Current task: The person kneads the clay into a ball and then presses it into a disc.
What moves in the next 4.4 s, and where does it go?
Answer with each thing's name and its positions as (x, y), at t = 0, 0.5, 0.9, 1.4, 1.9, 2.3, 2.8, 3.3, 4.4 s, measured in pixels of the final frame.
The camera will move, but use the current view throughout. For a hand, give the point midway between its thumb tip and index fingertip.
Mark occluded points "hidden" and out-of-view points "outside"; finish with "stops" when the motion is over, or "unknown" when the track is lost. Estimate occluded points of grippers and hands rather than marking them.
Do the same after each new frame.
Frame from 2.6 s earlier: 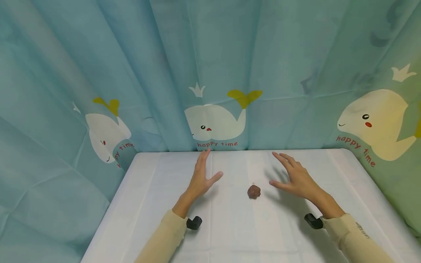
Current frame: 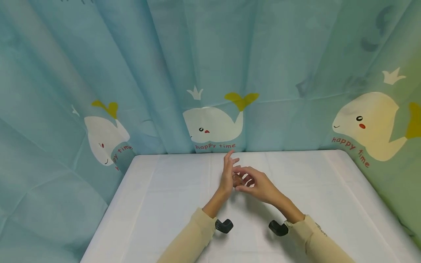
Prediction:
brown lump of clay: (238, 180) (242, 182) (244, 184) (244, 185) (245, 188) (241, 188) (248, 185) (248, 182) (235, 182)
left hand: (233, 155) (235, 157) (236, 158) (232, 154) (235, 164) (231, 158) (238, 156) (243, 156) (227, 147)
right hand: (235, 180) (242, 160) (250, 154) (250, 157) (252, 149) (242, 158) (254, 154) (258, 149) (239, 155)

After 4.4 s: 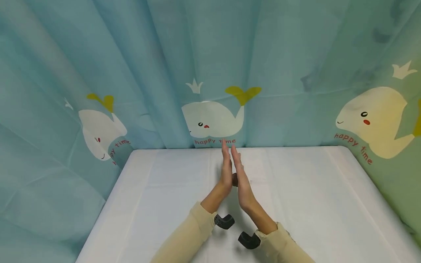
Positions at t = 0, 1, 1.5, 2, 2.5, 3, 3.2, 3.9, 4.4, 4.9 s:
brown lump of clay: (235, 180) (250, 180) (248, 182) (240, 183) (245, 180) (242, 181) (250, 180) (245, 177) (243, 182) (242, 183)
left hand: (227, 144) (240, 150) (240, 154) (233, 146) (233, 148) (236, 148) (241, 155) (236, 150) (236, 141) (239, 147)
right hand: (240, 152) (260, 145) (257, 144) (244, 151) (256, 146) (251, 149) (257, 141) (252, 141) (247, 157) (252, 154)

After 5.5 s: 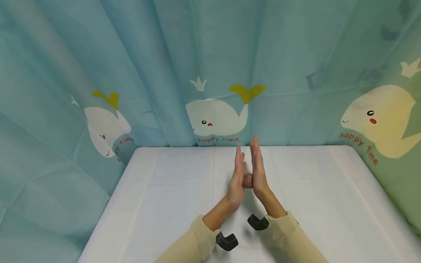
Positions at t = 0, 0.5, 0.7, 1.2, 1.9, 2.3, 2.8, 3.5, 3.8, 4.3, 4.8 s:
left hand: (238, 153) (236, 151) (236, 149) (242, 152) (242, 147) (242, 148) (237, 143) (234, 147) (237, 147) (238, 152) (238, 152)
right hand: (257, 144) (255, 142) (257, 144) (260, 143) (262, 144) (261, 145) (253, 156) (248, 152) (252, 154) (259, 147) (254, 149)

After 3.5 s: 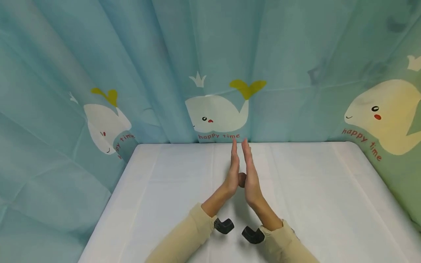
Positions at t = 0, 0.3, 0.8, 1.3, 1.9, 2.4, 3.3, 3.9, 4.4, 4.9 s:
brown lump of clay: (242, 180) (244, 180) (246, 178) (245, 180) (246, 179) (252, 180) (252, 179) (248, 178) (240, 177) (249, 176)
left hand: (234, 145) (237, 145) (238, 150) (238, 150) (238, 141) (248, 150) (247, 151) (243, 146) (239, 141) (243, 145)
right hand: (248, 149) (252, 152) (259, 144) (255, 146) (251, 153) (263, 145) (262, 143) (256, 143) (251, 151) (260, 144)

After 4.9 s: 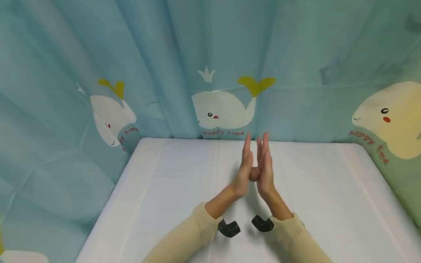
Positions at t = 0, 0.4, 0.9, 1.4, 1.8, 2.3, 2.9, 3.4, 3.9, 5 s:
brown lump of clay: (255, 174) (255, 175) (250, 175) (242, 176) (251, 176) (260, 178) (257, 179) (253, 180) (250, 179) (248, 178)
left hand: (250, 142) (252, 147) (246, 143) (240, 140) (244, 146) (254, 152) (251, 150) (251, 148) (249, 145) (243, 143)
right hand: (267, 142) (270, 139) (263, 144) (251, 152) (263, 143) (270, 138) (271, 140) (264, 142) (262, 147) (258, 147)

